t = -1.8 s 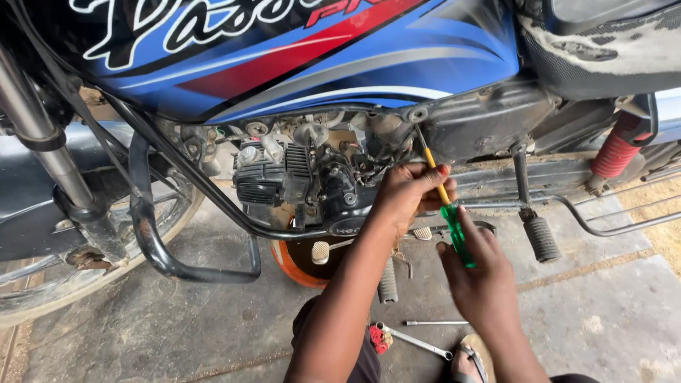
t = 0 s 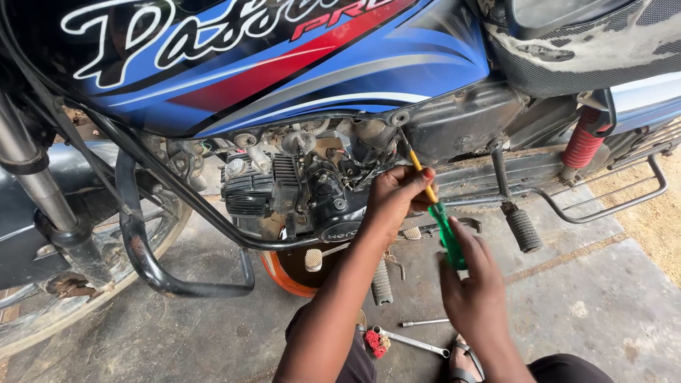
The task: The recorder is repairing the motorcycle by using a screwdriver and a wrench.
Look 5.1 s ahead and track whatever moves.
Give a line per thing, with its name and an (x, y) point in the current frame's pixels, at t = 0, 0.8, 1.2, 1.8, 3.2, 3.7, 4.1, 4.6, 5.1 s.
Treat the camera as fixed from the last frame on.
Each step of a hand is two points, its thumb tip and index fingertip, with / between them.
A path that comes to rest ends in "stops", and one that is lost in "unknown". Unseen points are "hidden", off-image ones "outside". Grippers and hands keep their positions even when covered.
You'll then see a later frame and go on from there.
green-handled screwdriver with yellow shaft: (432, 197) (434, 200) (436, 195) (434, 197) (437, 202) (433, 205) (427, 208) (391, 187) (358, 171)
left hand: (429, 172)/(434, 176) (424, 168)/(421, 138) (426, 168)/(403, 137) (425, 168)/(403, 136) (424, 176)/(437, 169) (422, 176)/(431, 159) (418, 172)/(426, 155) (413, 171)/(414, 172) (372, 160)/(374, 163)
right hand: (444, 256)/(459, 218) (446, 259)/(462, 230) (451, 255)/(466, 230) (476, 246)/(444, 238) (449, 259)/(462, 227) (454, 263)/(450, 231) (444, 264)/(439, 234) (439, 156)/(435, 143) (404, 136)/(405, 120)

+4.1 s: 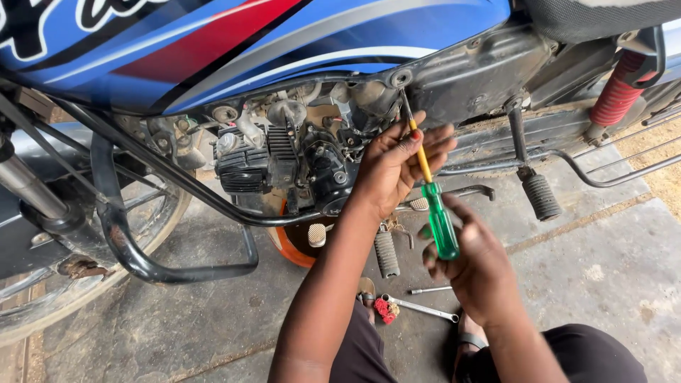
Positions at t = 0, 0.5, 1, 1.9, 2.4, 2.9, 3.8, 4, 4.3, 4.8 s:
green-handled screwdriver with yellow shaft: (427, 174) (388, 154) (351, 138) (337, 139) (520, 149) (522, 128) (537, 126) (548, 124) (546, 126) (521, 143)
left hand: (416, 134)/(427, 115) (412, 135)/(414, 135) (365, 124)/(367, 128) (351, 121)/(354, 119) (501, 178)/(503, 128) (509, 158)/(509, 107) (543, 147)/(543, 146) (546, 149)/(558, 133) (556, 146)/(568, 128) (531, 166)/(533, 153)
right hand: (446, 236)/(441, 203) (441, 115)/(435, 100) (401, 95)/(401, 76) (374, 171)/(373, 154) (527, 205)/(546, 184) (525, 178)/(546, 155) (545, 182)/(582, 143) (578, 189)/(596, 159) (592, 193)/(597, 167) (538, 204)/(568, 178)

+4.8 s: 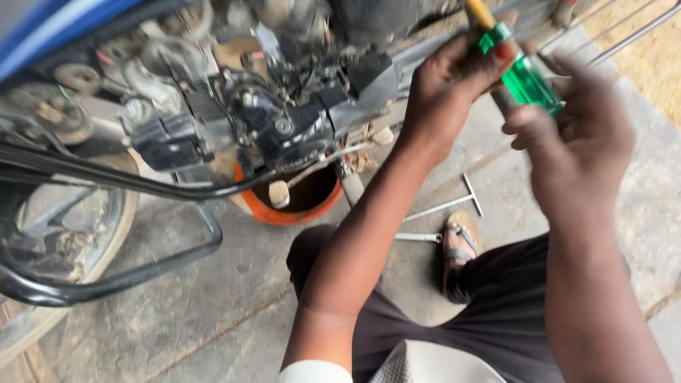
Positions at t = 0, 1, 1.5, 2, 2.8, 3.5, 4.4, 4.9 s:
green-handled screwdriver with yellow shaft: (490, 27) (496, 3) (438, 9) (613, 67) (602, 79) (595, 72) (589, 77) (584, 78)
left hand: (504, 57)/(508, 40) (499, 30)/outside outside (630, 107)/(604, 107) (621, 119)/(586, 121) (609, 118)/(588, 118) (602, 121)/(587, 116) (600, 117)/(580, 113)
right hand: (513, 108)/(550, 65) (533, 93)/(543, 52) outside outside outside outside outside outside

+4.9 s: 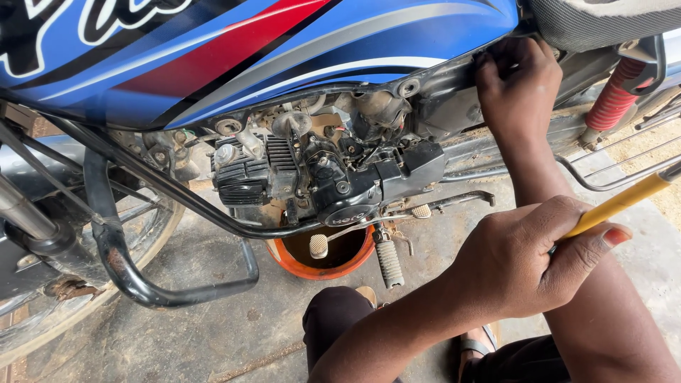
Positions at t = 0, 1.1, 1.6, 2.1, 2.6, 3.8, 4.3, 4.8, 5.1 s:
green-handled screwdriver with yellow shaft: (598, 214) (598, 217) (599, 216) (602, 217) (604, 236) (519, 176) (611, 148) (608, 136) (630, 129)
left hand: (611, 242)/(596, 236) (613, 244)/(599, 237) (608, 246)/(599, 240) (615, 247)/(604, 240) (614, 259)/(591, 250) (535, 173)/(542, 160) (561, 102)/(569, 98) (568, 87)/(573, 91) (593, 103)/(593, 115)
right hand: (489, 65)/(495, 60) (491, 65)/(495, 61) (489, 63)/(494, 61) (490, 69)/(491, 70) (383, 178)/(385, 170) (554, 249)/(528, 222) (671, 189)/(657, 168) (659, 182)/(641, 171) outside

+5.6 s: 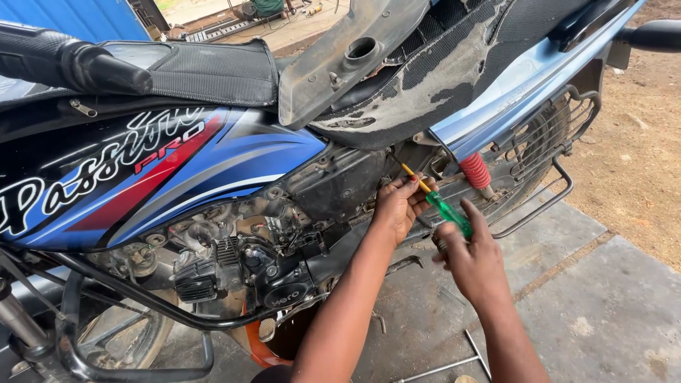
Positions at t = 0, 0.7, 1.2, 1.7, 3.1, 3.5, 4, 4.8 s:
green-handled screwdriver with yellow shaft: (428, 191) (426, 193) (425, 192) (431, 194) (463, 198) (467, 196) stops
left hand: (414, 178)/(422, 177) (416, 179)/(425, 178) (414, 183)/(421, 179) (418, 180)/(418, 174) (389, 158)/(397, 155) (396, 164)/(400, 163) (391, 158)/(395, 156) (389, 159)/(395, 157)
right hand: (440, 228)/(453, 202) (443, 223)/(463, 204) (439, 225)/(444, 206) (446, 222)/(459, 200) (476, 218)/(480, 207) (478, 218)/(482, 207) (482, 218)/(486, 206) (483, 220)/(489, 209)

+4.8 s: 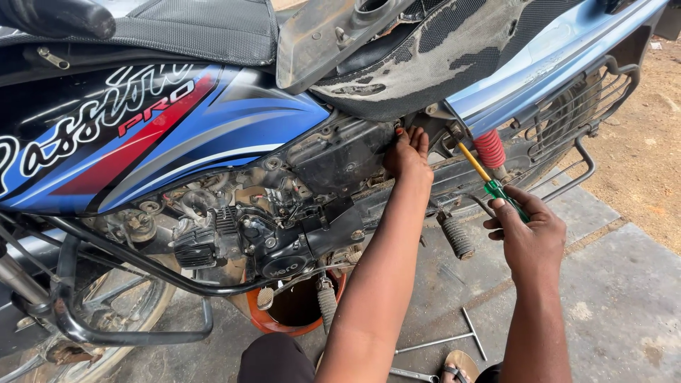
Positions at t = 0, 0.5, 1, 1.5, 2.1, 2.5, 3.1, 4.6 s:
green-handled screwdriver with yellow shaft: (486, 178) (489, 178) (485, 172) (496, 180) (462, 214) (456, 238) (489, 336) (544, 347)
small metal screw: (399, 126) (408, 133) (409, 139) (352, 234) hidden hidden hidden hidden
left hand: (400, 130)/(407, 128) (407, 141)/(407, 137) (409, 148)/(405, 143) (352, 235)/(352, 228) (267, 231)/(269, 223) (276, 226)/(277, 216) (419, 349)/(420, 348) (400, 284)/(402, 271)
right hand: (500, 201)/(506, 189) (502, 200)/(507, 188) (498, 200)/(504, 184) (515, 208)/(517, 192) (474, 241)/(475, 230) (481, 259)/(470, 237) (493, 345)/(497, 340) (426, 282)/(427, 255)

